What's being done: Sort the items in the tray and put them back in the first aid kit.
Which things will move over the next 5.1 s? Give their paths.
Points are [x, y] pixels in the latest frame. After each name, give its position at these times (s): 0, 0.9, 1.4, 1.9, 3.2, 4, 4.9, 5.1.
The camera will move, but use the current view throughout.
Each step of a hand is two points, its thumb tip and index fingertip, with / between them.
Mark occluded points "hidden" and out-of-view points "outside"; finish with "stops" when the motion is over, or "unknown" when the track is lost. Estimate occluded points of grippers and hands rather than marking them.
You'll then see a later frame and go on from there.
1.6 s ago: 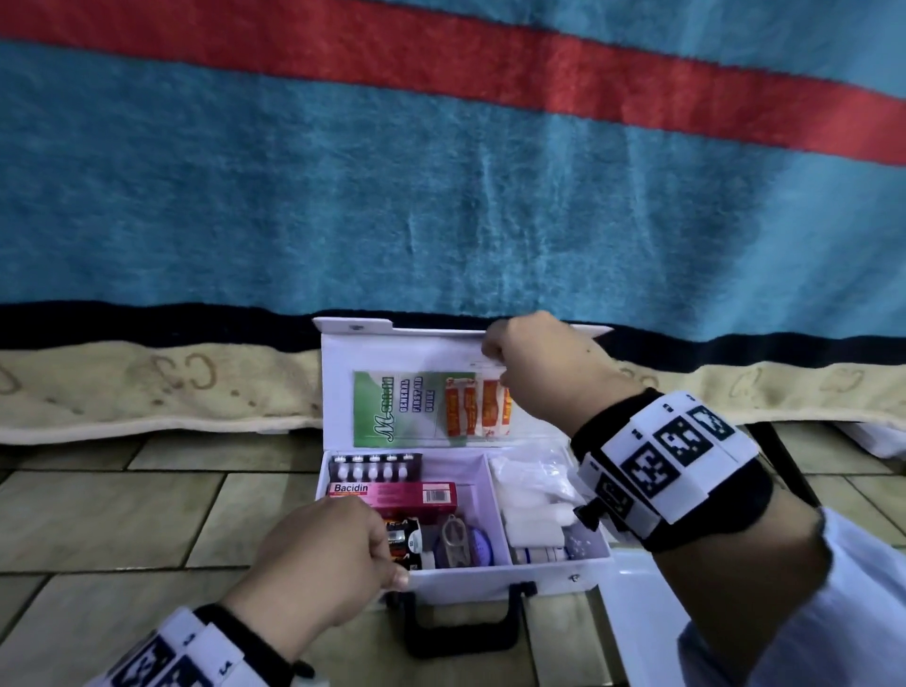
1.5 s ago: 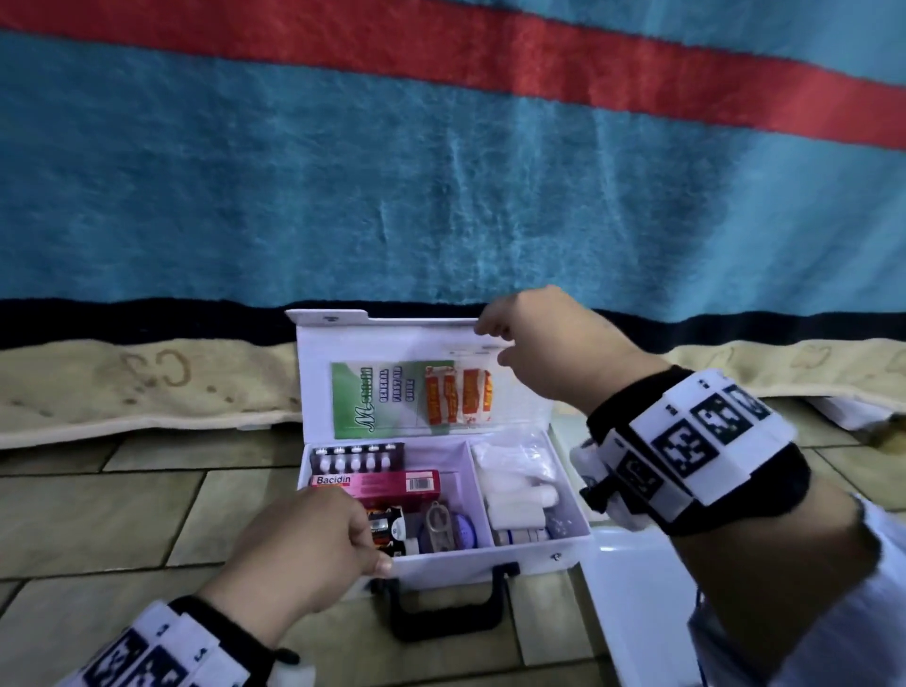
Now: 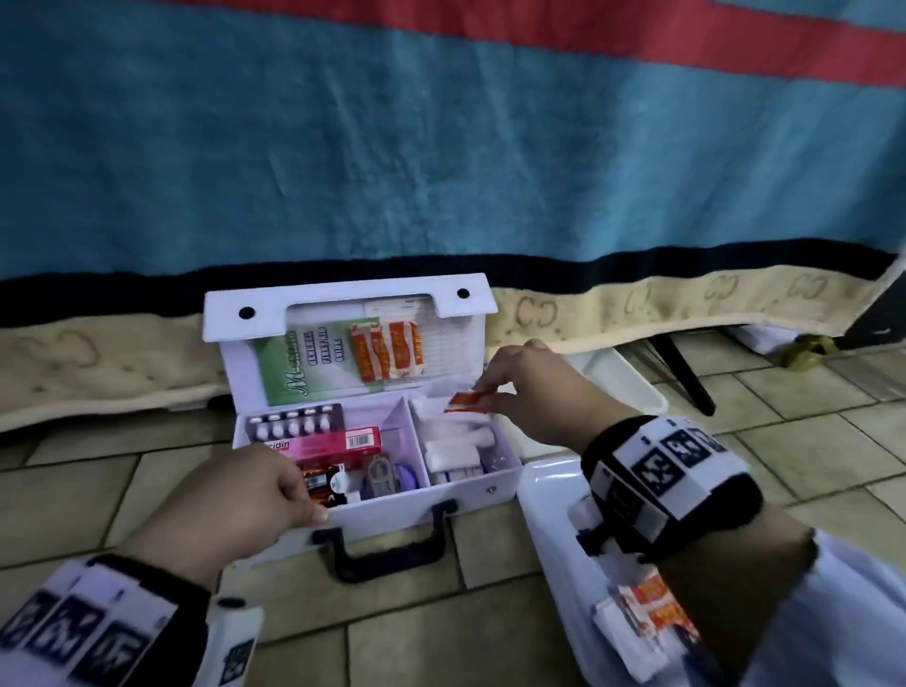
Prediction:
orange adhesive bandage: [469, 402] [430, 319] [429, 330] [430, 339] stops
orange adhesive bandage: hidden hidden hidden hidden [638, 546] [459, 375] [453, 319] [450, 331]
left hand: [336, 517]/[300, 528] [334, 506]/[301, 508] [335, 507]/[303, 508] [333, 508]/[302, 509] [313, 530]/[280, 532] [334, 514]/[295, 525] [335, 499]/[296, 507] [336, 500]/[295, 507]
right hand: [473, 401]/[466, 403] [426, 308]/[418, 314] [431, 314]/[417, 316] [437, 315]/[412, 320] [654, 530]/[664, 537] [468, 369]/[452, 364] [457, 291]/[430, 294] [451, 295]/[430, 304]

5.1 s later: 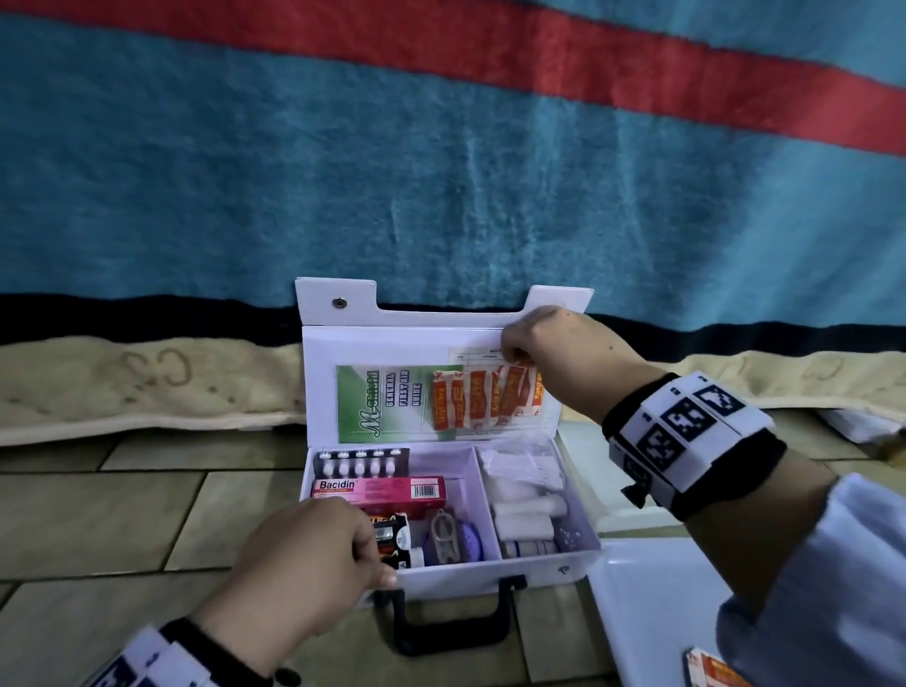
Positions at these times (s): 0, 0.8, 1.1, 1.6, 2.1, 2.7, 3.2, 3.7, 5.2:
orange adhesive bandage: hidden [733, 679] [733, 679] [719, 657] [713, 654] [714, 645] [688, 560] [502, 447] [496, 384]
left hand: [404, 560]/[362, 562] [403, 576]/[370, 580] [397, 576]/[376, 586] [388, 581]/[366, 594] [390, 578]/[370, 590] [392, 579]/[366, 591] [399, 574]/[368, 590] [402, 565]/[365, 566] [402, 567]/[366, 568]
right hand: [543, 353]/[519, 359] [646, 450]/[616, 424] outside/[724, 647] [735, 649]/[715, 607] [725, 629]/[736, 645] [721, 616]/[751, 645] [695, 551]/[699, 543] [509, 456]/[507, 450] [487, 372]/[480, 365]

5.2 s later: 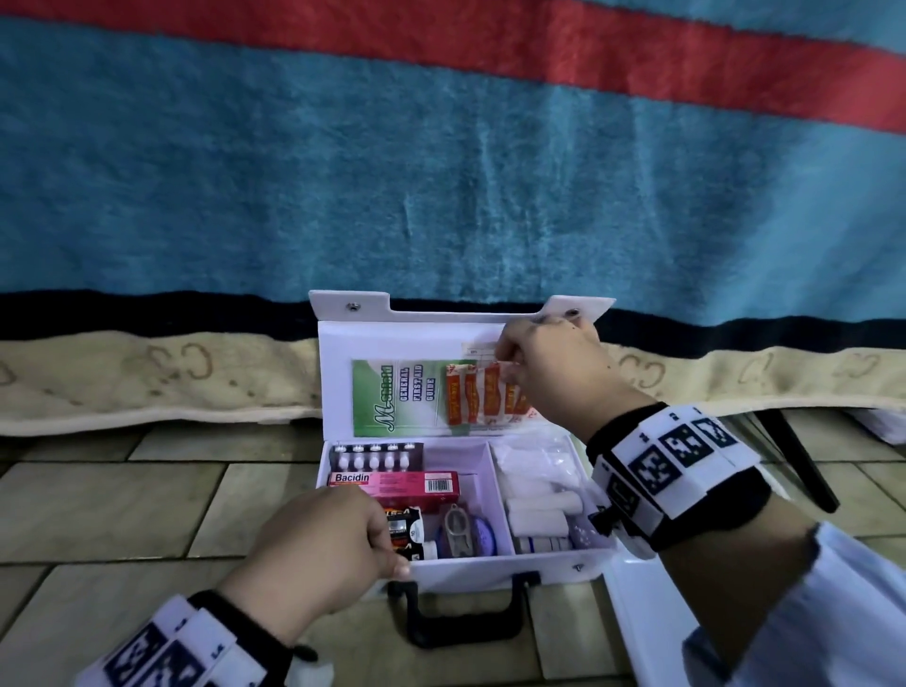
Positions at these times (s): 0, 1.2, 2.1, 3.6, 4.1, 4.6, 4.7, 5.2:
orange adhesive bandage: hidden [745, 660] [751, 579] [474, 385] [497, 386] [497, 386] [497, 386] hidden
left hand: [415, 560]/[379, 560] [356, 557]/[333, 551] [404, 568]/[377, 575] [415, 559]/[378, 557] [414, 562]/[378, 562] [546, 572]/[551, 584] [644, 620]/[643, 626] outside
right hand: [500, 368]/[493, 360] [806, 662]/[787, 646] [786, 577]/[805, 589] [477, 357]/[460, 363] [497, 363]/[477, 344] outside/[807, 681] outside/[807, 674] outside/[833, 682]

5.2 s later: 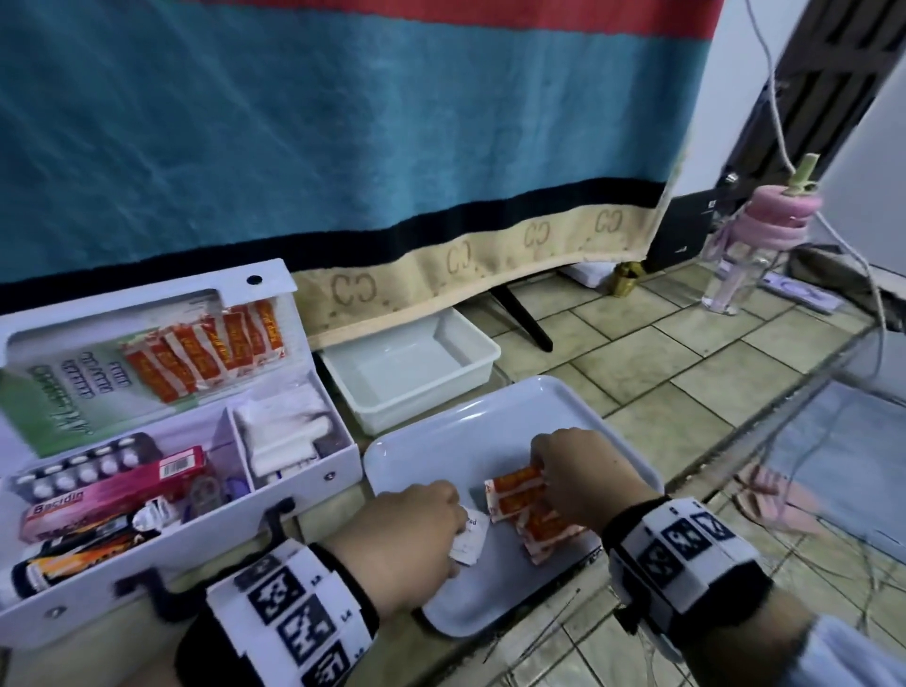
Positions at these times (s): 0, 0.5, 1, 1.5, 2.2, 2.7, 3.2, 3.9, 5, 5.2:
orange adhesive bandage pair: [514, 492] [512, 470] [513, 467] [405, 397] outside outside outside [6, 392] [27, 396] [27, 396]
white alcohol pad packets: [469, 535] [463, 524] [451, 502] [438, 492] stops
left hand: [454, 555]/[455, 526] [429, 511]/[443, 508] [425, 483]/[419, 502] [280, 449]/[271, 420] outside outside outside outside outside [72, 384]/[52, 366]
right hand: [540, 468]/[536, 467] [549, 464]/[533, 464] [540, 459]/[534, 451] [417, 380]/[405, 376] outside outside [6, 363]/outside [13, 371]/outside [23, 312]/[6, 256] [321, 333]/[311, 288]

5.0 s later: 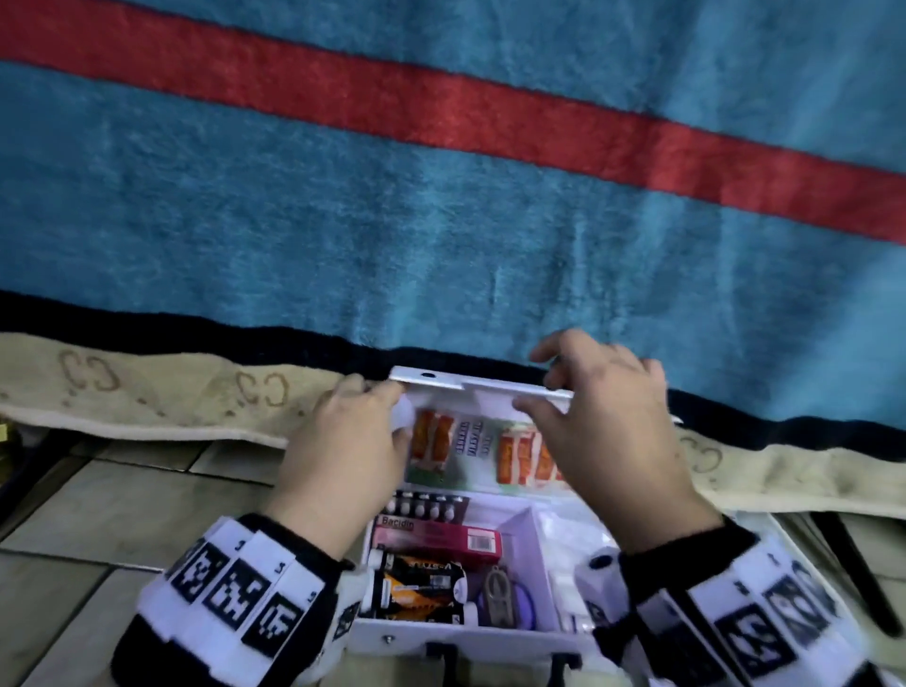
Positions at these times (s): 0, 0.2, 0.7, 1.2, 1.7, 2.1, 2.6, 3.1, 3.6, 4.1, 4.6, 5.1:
orange adhesive bandage pair: hidden hidden outside outside [621, 543] [494, 392] [475, 421] [473, 419] [470, 427] [465, 439] stops
left hand: [409, 419]/[413, 393] [497, 462]/[480, 435] [599, 617]/[607, 623] [610, 627]/[623, 644] [496, 515]/[481, 436] [449, 443]/[457, 355] [396, 446]/[434, 373] [399, 450]/[436, 372] [398, 451]/[435, 371] [396, 451]/[434, 369] [395, 452]/[436, 370] [432, 463]/[455, 398]
right hand: [510, 401]/[526, 360] [733, 534]/[765, 495] outside outside [642, 554]/[658, 536] [518, 383]/[501, 380] [491, 409]/[472, 403] [470, 418]/[450, 393] [484, 417]/[458, 384] [493, 418]/[461, 394] [495, 425]/[460, 402] [626, 472]/[636, 449]

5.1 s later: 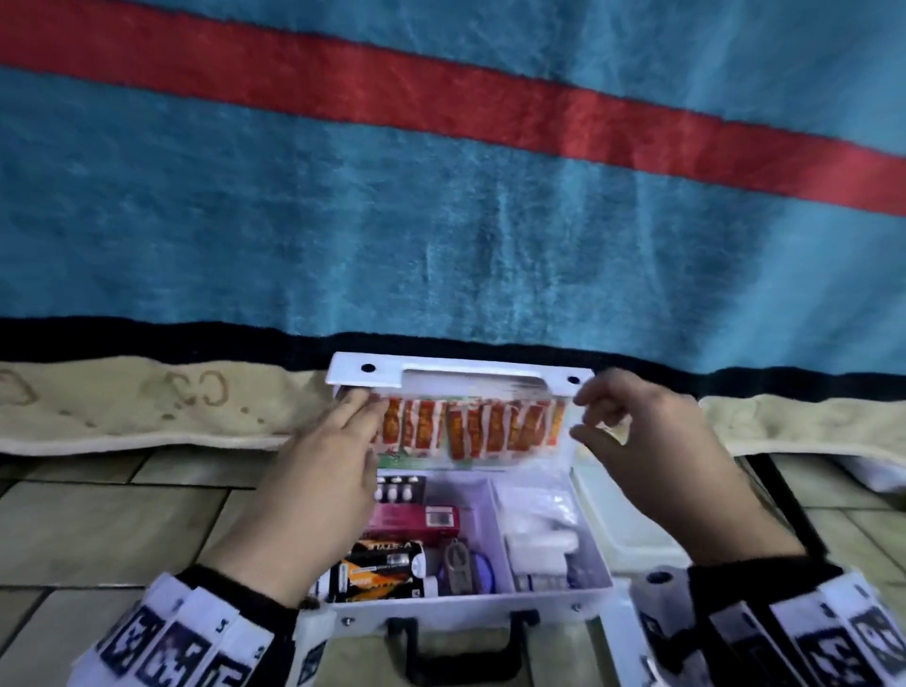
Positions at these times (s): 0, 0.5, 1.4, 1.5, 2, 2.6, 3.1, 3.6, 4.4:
orange adhesive bandage: outside outside outside outside [698, 610] [533, 375] [465, 401] [455, 412] [465, 429]
left hand: [377, 445]/[398, 379] [575, 587]/[592, 559] [553, 588]/[575, 600] [555, 593]/[579, 602] [597, 568]/[571, 516] [469, 458]/[476, 381] [455, 481]/[479, 397] [454, 464]/[483, 385] [519, 559]/[526, 549]
right hand: [565, 433]/[571, 410] outside outside outside [715, 631]/[728, 634] [550, 375]/[553, 376] [481, 384]/[461, 375] [474, 387]/[445, 376] [677, 594]/[659, 572]

